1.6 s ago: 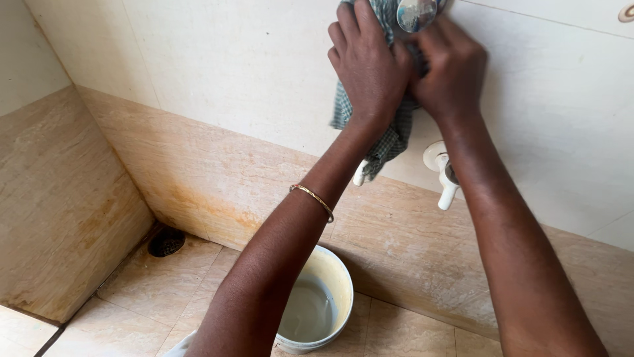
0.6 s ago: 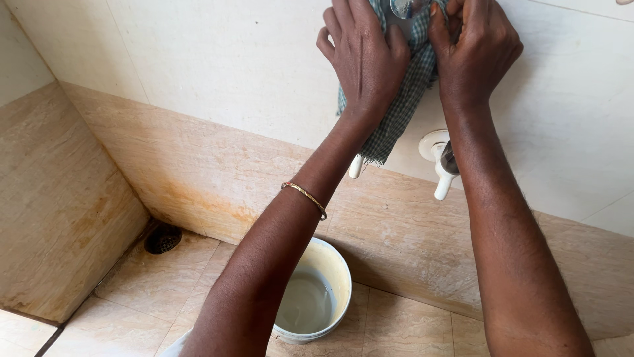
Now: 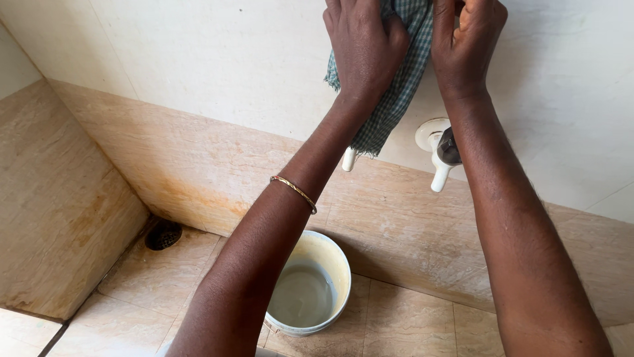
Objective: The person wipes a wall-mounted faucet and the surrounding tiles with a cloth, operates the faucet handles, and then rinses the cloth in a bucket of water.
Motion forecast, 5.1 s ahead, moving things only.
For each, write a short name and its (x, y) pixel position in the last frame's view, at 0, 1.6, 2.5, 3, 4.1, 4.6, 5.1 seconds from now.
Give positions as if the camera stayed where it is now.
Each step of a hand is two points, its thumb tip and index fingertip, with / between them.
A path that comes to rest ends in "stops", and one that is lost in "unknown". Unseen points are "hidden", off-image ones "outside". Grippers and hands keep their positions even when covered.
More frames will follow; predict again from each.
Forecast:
green checkered cloth: (401, 74) (392, 88) (393, 78) (405, 68) (399, 71) (403, 70) (399, 73)
left hand: (382, 22)/outside (399, 10)/outside (374, 3)/(372, 26) (402, 9)/outside (376, 9)/outside (374, 8)/outside (371, 8)/outside

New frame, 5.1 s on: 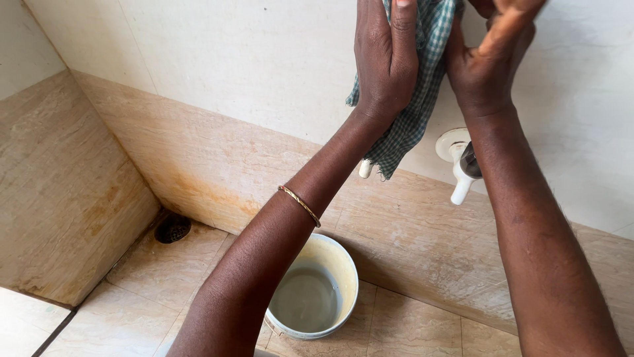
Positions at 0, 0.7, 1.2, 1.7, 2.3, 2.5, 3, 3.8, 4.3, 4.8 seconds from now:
green checkered cloth: (424, 79) (424, 80) (424, 79) (422, 79) (422, 78) (420, 80) (422, 82) (412, 94) (418, 86) (419, 88)
left hand: (400, 12)/outside (400, 10)/outside (398, 10)/outside (398, 10)/outside (400, 10)/outside (399, 11)/outside (395, 9)/outside (406, 3)/(409, 1) (397, 3)/(403, 8) (411, 31)/(416, 48)
right hand: (450, 5)/outside (443, 11)/outside (449, 14)/outside (427, 32)/outside (422, 27)/(458, 0) (422, 33)/outside (462, 14)/outside (454, 15)/outside (463, 5)/outside outside

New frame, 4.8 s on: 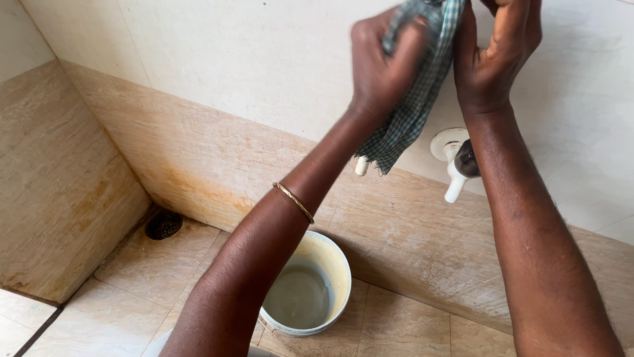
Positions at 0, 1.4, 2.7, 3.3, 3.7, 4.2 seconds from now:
green checkered cloth: (418, 84) (418, 73) (402, 61) stops
left hand: (412, 28)/(417, 44) (409, 15)/outside (424, 76)/(415, 44) (422, 78)/(413, 45) stops
right hand: outside (446, 4)/outside (447, 11)/outside (434, 11)/outside (431, 11)/outside outside

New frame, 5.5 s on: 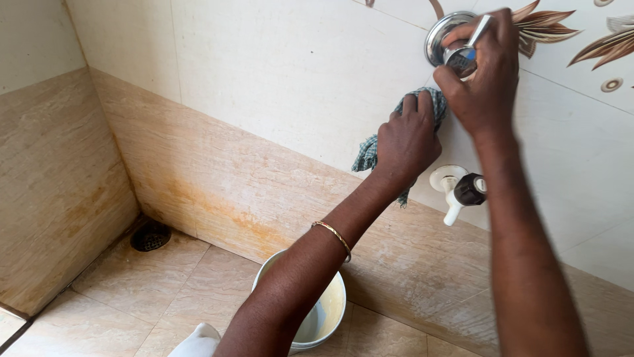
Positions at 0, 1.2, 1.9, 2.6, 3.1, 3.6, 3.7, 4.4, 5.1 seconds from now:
green checkered cloth: (408, 114) (406, 114) (405, 115) (405, 112) (420, 85) (425, 114) (421, 116) (390, 96) (413, 92)
left hand: (425, 132)/(421, 108) (423, 134)/(418, 111) (422, 133)/(416, 111) (429, 125)/(415, 105) (438, 126)/(431, 85) (459, 80)/(461, 44) (449, 77)/(450, 47) (441, 95)/(420, 81) (435, 123)/(430, 99)
right hand: (452, 75)/(459, 56) (445, 68)/(465, 51) (439, 71)/(465, 45) (436, 112)/(466, 72) (426, 138)/(432, 107) (415, 145)/(409, 137) (415, 141)/(411, 137) (439, 119)/(433, 120) (435, 124)/(430, 122)

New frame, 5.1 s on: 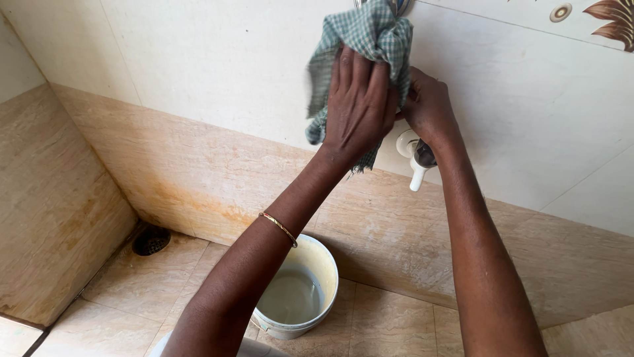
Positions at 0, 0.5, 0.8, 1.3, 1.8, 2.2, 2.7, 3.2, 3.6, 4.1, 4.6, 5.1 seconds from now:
green checkered cloth: (362, 55) (365, 61) (361, 60) (364, 59) (377, 95) (337, 141) (342, 154) (338, 156) (338, 165) (332, 164) (335, 166) (328, 173)
left hand: (390, 86)/(381, 60) (386, 79)/(385, 59) (377, 80)/(375, 58) (383, 86)/(379, 63) (364, 102)/(360, 97) (294, 147)/(294, 139) (339, 163)/(338, 142) (342, 173)/(338, 151) (338, 171)/(338, 154) (339, 172)/(340, 157) (342, 170)/(342, 158) (309, 148)/(317, 142)
right hand: (395, 86)/(391, 85) (393, 85)/(391, 84) (393, 85)/(390, 83) (395, 82)/(391, 82) (410, 71)/(404, 71) (421, 117)/(423, 112) (379, 139)/(379, 135) (365, 155)/(371, 139) (365, 151)/(382, 141) (359, 148)/(363, 133) (358, 137)/(359, 123) (355, 155)/(366, 133)

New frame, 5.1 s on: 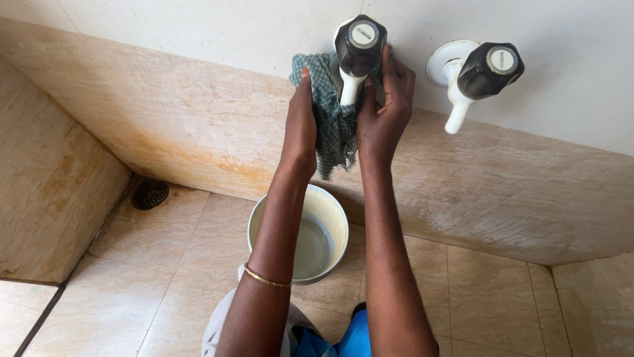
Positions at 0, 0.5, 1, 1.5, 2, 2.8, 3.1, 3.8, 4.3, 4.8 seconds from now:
green checkered cloth: (332, 111) (328, 86) (342, 113) (377, 102) (381, 86) (324, 147) (311, 95) (352, 58) (365, 90) (358, 98)
left hand: (305, 76)/(316, 70) (332, 79)/(346, 67) (341, 101)/(348, 103) (366, 133)/(371, 108) (376, 121)/(376, 111) (313, 89)/(321, 79) (257, 70)/(266, 71) (328, 83)/(338, 56) (325, 85)/(327, 72) (325, 79)/(340, 67)
right hand: (369, 83)/(385, 46) (353, 100)/(373, 62) (357, 115)/(386, 88) (385, 111)/(410, 88) (387, 114)/(391, 73) (330, 198)/(335, 141) (372, 122)/(379, 98) (357, 88)/(376, 44) (394, 86)/(401, 64) (391, 79)/(389, 62)

